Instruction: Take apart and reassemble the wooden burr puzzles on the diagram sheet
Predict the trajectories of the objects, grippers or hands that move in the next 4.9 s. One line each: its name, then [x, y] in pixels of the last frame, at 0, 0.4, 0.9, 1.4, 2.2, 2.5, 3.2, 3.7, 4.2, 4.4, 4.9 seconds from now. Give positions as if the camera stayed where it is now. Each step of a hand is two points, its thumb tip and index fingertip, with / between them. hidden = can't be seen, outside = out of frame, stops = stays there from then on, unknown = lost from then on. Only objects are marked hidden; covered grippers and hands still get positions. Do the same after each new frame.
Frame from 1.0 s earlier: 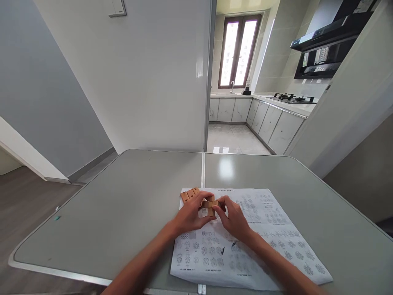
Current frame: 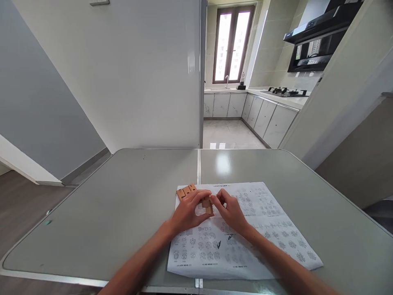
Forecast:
small pale wooden block puzzle: [208, 206] [206, 197] [207, 204] [206, 202] [206, 199] [204, 197] [199, 213] [199, 218] [201, 219] [201, 219] [183, 195]
left hand: [213, 216]/[212, 195] [212, 210]/[205, 186] [214, 214]/[210, 191] [214, 215]/[208, 190] [213, 212]/[206, 188] [210, 205]/[202, 185] [199, 221]/[202, 198] [197, 234]/[201, 207] [203, 238]/[206, 206] [204, 237]/[204, 209] [190, 203]/[183, 187]
right hand: [213, 196]/[220, 205] [213, 196]/[210, 196] [212, 196]/[210, 199] [213, 193]/[217, 201] [213, 192]/[207, 196] [213, 193]/[209, 194] [207, 205]/[207, 211] [206, 206]/[208, 209] [208, 204]/[206, 206] [209, 205]/[205, 203] [211, 203]/[207, 199]

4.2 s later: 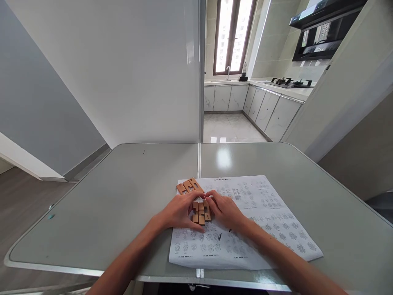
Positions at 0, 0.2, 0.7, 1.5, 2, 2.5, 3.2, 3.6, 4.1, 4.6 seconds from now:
small pale wooden block puzzle: [201, 212] [201, 213] [183, 189] [172, 189] stops
left hand: [204, 231]/[206, 200] [205, 230]/[204, 202] [190, 197]/[183, 181] [177, 196]/[173, 182] [161, 176]/[160, 175] stops

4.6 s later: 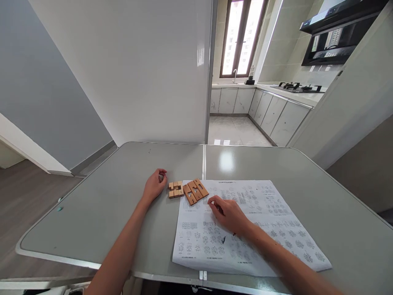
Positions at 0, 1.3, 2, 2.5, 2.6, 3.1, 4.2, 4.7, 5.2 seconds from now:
right hand: [212, 204]/[210, 207] [199, 225]/[191, 203] [200, 221]/[192, 201] [200, 220]/[192, 202] [200, 220]/[192, 202] [202, 219]/[193, 202] [203, 216]/[195, 202] [200, 219]/[193, 200] [201, 221]/[192, 202]

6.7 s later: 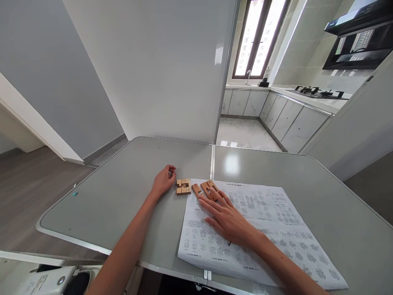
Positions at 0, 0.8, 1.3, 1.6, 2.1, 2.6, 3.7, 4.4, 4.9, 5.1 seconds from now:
flat notched wooden puzzle slat: [198, 192] [198, 192] [202, 192] [204, 192] [213, 189] [214, 189] [216, 180] [212, 187] [220, 187] [223, 189]
flat notched wooden puzzle slat: [206, 190] [206, 189] [209, 189] [210, 189] [219, 185] [224, 187] [226, 194] stops
flat slotted wooden puzzle slat: [212, 187] [212, 186] [214, 186] [216, 185] [224, 184] [228, 186] [235, 179] [235, 178] [231, 181] [229, 182]
left hand: [174, 173]/[175, 170] [174, 174]/[176, 171] [174, 174]/[175, 171] [174, 174]/[176, 172] [174, 173]/[176, 171] [202, 187]/[202, 180] [213, 176]/[215, 171] [215, 176]/[219, 186] [222, 184]/[222, 192] [225, 187]/[225, 195]
right hand: [207, 220]/[198, 201] [206, 220]/[198, 201] [208, 217]/[199, 198] [209, 214]/[203, 198] [217, 202]/[212, 193] [227, 193]/[226, 185] [239, 180]/[235, 187] [240, 180]/[235, 185] [238, 182]/[230, 190] [235, 185]/[228, 193]

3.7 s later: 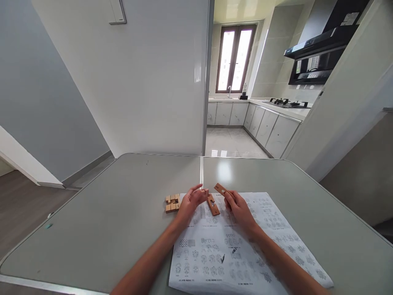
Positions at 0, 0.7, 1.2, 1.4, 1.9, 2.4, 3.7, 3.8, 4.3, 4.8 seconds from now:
flat notched wooden puzzle slat: [204, 194] [201, 202] [209, 202] [212, 204] [212, 204] [213, 205] [216, 199] [216, 199] [214, 197] [204, 193]
flat slotted wooden puzzle slat: [223, 192] [223, 191] [219, 194] [217, 195] [219, 197] [219, 197] [213, 200] [213, 200] [211, 199] [204, 194]
left hand: [201, 191]/[204, 186] [203, 191]/[208, 201] [210, 199]/[212, 206] [213, 202]/[214, 209] [214, 203]/[214, 211] [214, 203]/[214, 211] [212, 202]/[214, 209] [213, 202]/[215, 209] [211, 200]/[213, 206] [204, 194]/[207, 200]
right hand: [226, 193]/[224, 200] [227, 193]/[223, 198] [225, 194]/[219, 204] [223, 198]/[217, 207] [221, 203]/[215, 190] [222, 203]/[215, 189] [216, 209]/[210, 193] [216, 209]/[210, 193] [216, 209]/[213, 191] [217, 207]/[219, 193]

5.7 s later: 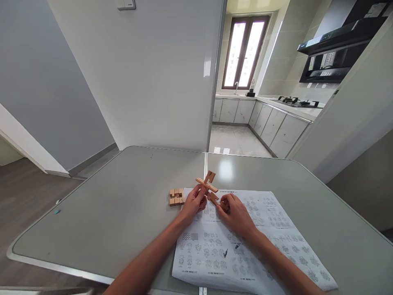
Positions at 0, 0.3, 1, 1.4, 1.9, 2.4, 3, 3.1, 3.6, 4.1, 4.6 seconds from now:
flat notched wooden puzzle slat: [207, 184] [208, 185] [206, 184] [206, 184] [211, 188] [212, 190] [212, 189] [214, 189] [215, 188] [219, 192] [220, 194]
flat notched wooden puzzle slat: [216, 201] [217, 201] [228, 186] [224, 193] [226, 193] [226, 194] [227, 194] [228, 196] [229, 194] [225, 199] [224, 196]
flat slotted wooden puzzle slat: [207, 185] [208, 186] [206, 185] [206, 186] [211, 190] [212, 193] [212, 193] [214, 193] [215, 193] [219, 197] [221, 199]
left hand: [208, 187]/[208, 193] [208, 188]/[207, 194] [207, 186]/[209, 191] [209, 187]/[210, 191] [214, 193]/[214, 194] [217, 197]/[215, 199] [218, 198]/[219, 198] [219, 199]/[220, 198] [219, 199]/[219, 196] [224, 201]/[227, 203] [226, 205]/[231, 203]
right hand: [220, 205]/[222, 204] [220, 204]/[221, 204] [232, 190]/[228, 191] [227, 195]/[224, 197] [228, 197]/[226, 200] [229, 198]/[224, 191] [229, 199]/[222, 187] [228, 198]/[221, 188] [233, 197]/[227, 185] [227, 201]/[220, 190] [223, 202]/[219, 192]

